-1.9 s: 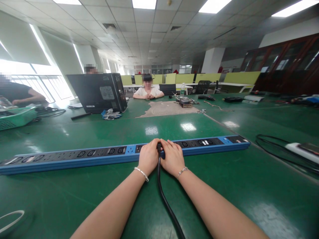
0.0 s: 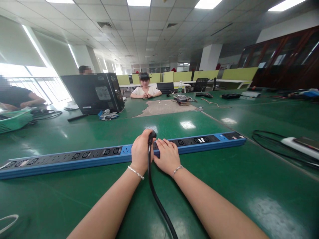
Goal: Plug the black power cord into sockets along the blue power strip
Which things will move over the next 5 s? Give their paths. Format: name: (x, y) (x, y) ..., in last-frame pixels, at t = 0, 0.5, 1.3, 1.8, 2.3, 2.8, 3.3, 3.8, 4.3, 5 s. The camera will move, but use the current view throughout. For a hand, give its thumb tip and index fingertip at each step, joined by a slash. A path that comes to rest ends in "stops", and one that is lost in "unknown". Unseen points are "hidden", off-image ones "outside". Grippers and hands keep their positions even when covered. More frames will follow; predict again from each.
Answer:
black power cord with plug: (151, 183) (115, 184) (118, 195) (119, 195) (118, 196) (119, 195) (95, 197) (89, 202) (85, 205) (87, 208)
left hand: (152, 141)/(152, 133) (127, 138)/(126, 133) (127, 150)/(127, 145) (127, 151)/(126, 145) (128, 150)/(127, 145) (128, 150)/(127, 146) (93, 145)/(88, 141) (93, 150)/(92, 145) (96, 154)/(95, 147) (97, 154)/(96, 148)

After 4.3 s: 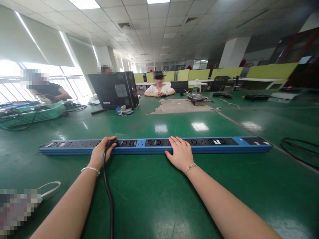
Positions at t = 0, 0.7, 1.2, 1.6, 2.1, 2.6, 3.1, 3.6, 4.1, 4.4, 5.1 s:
black power cord with plug: (107, 185) (108, 188) (109, 188) (107, 184) (104, 178) (126, 180) (130, 181) stops
left hand: (116, 144)/(115, 138) (117, 144)/(116, 139) (116, 145)/(115, 138) (117, 144)/(115, 139) (110, 138)/(105, 133) (139, 141)/(138, 135) (140, 142)/(140, 136) (139, 141)/(139, 135) (139, 142)/(139, 136) (140, 142)/(140, 136) (142, 144)/(142, 139)

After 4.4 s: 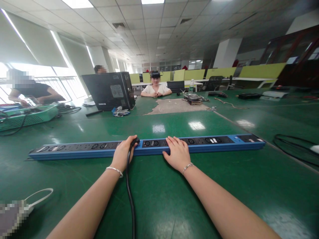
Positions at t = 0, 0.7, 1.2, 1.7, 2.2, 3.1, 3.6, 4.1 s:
black power cord with plug: (128, 185) (129, 185) (128, 182) (127, 180) (147, 178) (154, 180) (156, 182) (159, 180)
left hand: (136, 143)/(136, 137) (139, 146)/(139, 140) (139, 145)/(139, 140) (138, 143)/(136, 137) (158, 142)/(159, 135) (163, 142)/(165, 135) (162, 143)/(165, 139) (160, 147)/(159, 136)
right hand: (164, 151)/(166, 139) (164, 151)/(166, 139) (165, 151)/(166, 139) (167, 151)/(166, 139) (179, 142)/(174, 139) (178, 142)/(174, 139) (170, 148)/(166, 134) (165, 151)/(160, 137)

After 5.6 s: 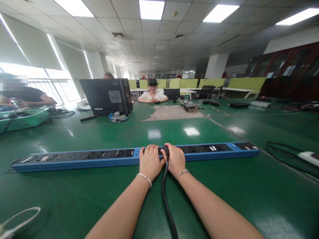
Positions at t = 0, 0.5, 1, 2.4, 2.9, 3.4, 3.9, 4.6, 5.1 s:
black power cord with plug: (164, 189) (167, 187) (222, 193) (212, 189) (213, 192) (252, 193) (252, 194) (248, 196) (265, 197)
right hand: (163, 150)/(164, 145) (165, 142)/(167, 138) (201, 144)/(199, 141) (199, 148)/(198, 142) (198, 148)/(198, 143) (233, 141)/(230, 139) (226, 143)/(226, 143) (225, 145)/(225, 143) (239, 143)/(237, 143)

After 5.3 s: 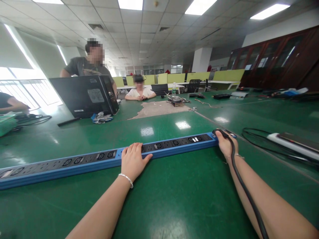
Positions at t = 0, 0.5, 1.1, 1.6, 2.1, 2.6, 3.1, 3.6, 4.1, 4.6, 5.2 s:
black power cord with plug: (239, 177) (239, 179) (240, 185) (237, 182) (235, 180) (232, 178) (233, 179) (228, 179) (227, 175) (227, 174) (222, 174)

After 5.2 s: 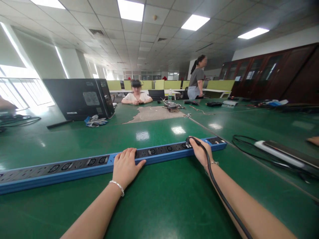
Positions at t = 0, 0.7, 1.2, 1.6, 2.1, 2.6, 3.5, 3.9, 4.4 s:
black power cord with plug: (214, 181) (199, 184) (200, 184) (202, 184) (194, 186) (195, 189) (177, 189) (159, 189) (149, 191)
right hand: (192, 139)/(190, 138) (177, 144)/(177, 141) (178, 143)/(178, 141) (179, 142)/(178, 143) (178, 146)/(178, 143) (177, 147)/(178, 143) (155, 147)/(153, 145) (145, 146)/(145, 145) (139, 148)/(141, 147)

